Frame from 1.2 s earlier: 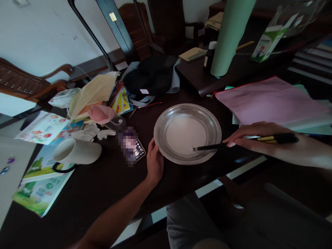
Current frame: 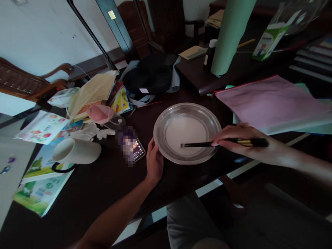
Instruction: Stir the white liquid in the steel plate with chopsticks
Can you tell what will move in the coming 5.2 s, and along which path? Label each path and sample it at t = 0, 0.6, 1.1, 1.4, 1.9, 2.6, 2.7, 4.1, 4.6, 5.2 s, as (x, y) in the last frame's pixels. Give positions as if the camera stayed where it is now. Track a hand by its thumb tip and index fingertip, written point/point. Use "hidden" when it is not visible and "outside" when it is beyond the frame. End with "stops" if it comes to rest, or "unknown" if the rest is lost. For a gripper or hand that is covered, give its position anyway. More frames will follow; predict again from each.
black and gold chopsticks: (225, 143) (248, 132) (206, 135) (220, 125) (244, 142) hidden hidden (218, 142) (239, 128) (211, 133)
right hand: (218, 145)/(211, 144) (237, 132)/(229, 134) (204, 137)/(198, 138) (215, 125)/(209, 128) (233, 143)/(225, 146) unknown

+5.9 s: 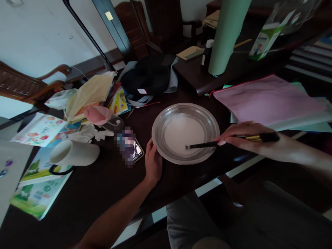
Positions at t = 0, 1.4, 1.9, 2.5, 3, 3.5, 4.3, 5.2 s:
black and gold chopsticks: (232, 141) (206, 130) (251, 131) (209, 127) (247, 135) (204, 130) (215, 142) (242, 139)
right hand: (224, 140)/(216, 144) (204, 130)/(198, 132) (236, 129)/(228, 133) (206, 127)/(200, 129) (233, 132)/(226, 137) (202, 130)/(196, 132) (211, 142)/(204, 145) (231, 138)/(224, 142)

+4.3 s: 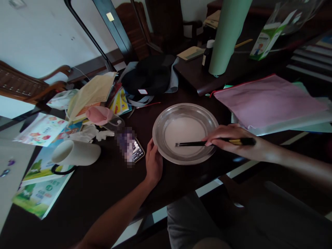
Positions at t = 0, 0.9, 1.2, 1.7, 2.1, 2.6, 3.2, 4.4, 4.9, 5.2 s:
black and gold chopsticks: (216, 142) (242, 140) (210, 137) (231, 123) (234, 142) (213, 123) (217, 144) (207, 127) (233, 142) (204, 131)
right hand: (211, 142)/(204, 145) (232, 139)/(225, 142) (206, 137)/(200, 140) (223, 121)/(217, 124) (225, 142)/(219, 146) (209, 124)/(203, 126) (213, 145)/(207, 148) (205, 128)/(199, 130) (225, 140)/(219, 145) (202, 133)/(196, 135)

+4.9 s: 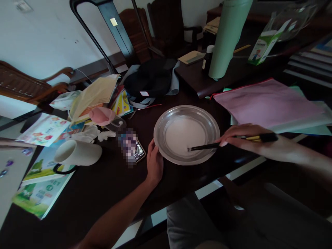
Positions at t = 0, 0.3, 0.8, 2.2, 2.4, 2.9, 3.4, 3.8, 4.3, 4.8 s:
black and gold chopsticks: (232, 142) (204, 132) (245, 139) (210, 128) (233, 125) (209, 139) (242, 132) (206, 136) (243, 132) (208, 129)
right hand: (224, 141)/(218, 145) (202, 134)/(197, 135) (231, 137)/(226, 142) (206, 129)/(201, 131) (224, 124)/(218, 127) (205, 138)/(199, 141) (231, 131)/(224, 135) (204, 137)/(198, 140) (231, 131)/(226, 134) (205, 131)/(201, 133)

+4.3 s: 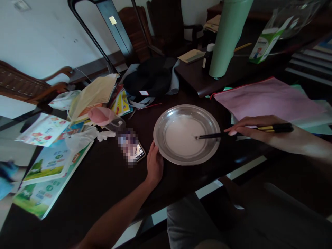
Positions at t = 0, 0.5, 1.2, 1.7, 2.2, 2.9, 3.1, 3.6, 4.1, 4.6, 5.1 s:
black and gold chopsticks: (244, 132) (208, 129) (210, 140) (248, 131) (210, 126) (209, 133) (216, 122) (219, 140) (238, 124) (211, 137) (250, 131)
right hand: (232, 131)/(226, 134) (206, 131)/(201, 133) (208, 140)/(201, 142) (234, 129)/(229, 133) (207, 126)/(201, 129) (206, 133)/(200, 135) (211, 121)/(206, 124) (213, 141)/(207, 144) (231, 122)/(224, 125) (207, 137)/(202, 140) (240, 129)/(231, 132)

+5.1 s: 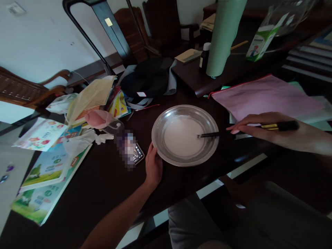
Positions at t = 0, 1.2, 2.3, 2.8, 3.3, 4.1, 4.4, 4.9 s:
black and gold chopsticks: (248, 130) (217, 143) (210, 137) (247, 131) (206, 130) (208, 139) (230, 126) (208, 138)
right hand: (238, 129)/(229, 131) (212, 143)/(205, 146) (205, 135)/(200, 138) (235, 130)/(228, 134) (203, 130)/(198, 132) (203, 138)/(198, 141) (222, 125)/(216, 127) (204, 138)/(199, 141)

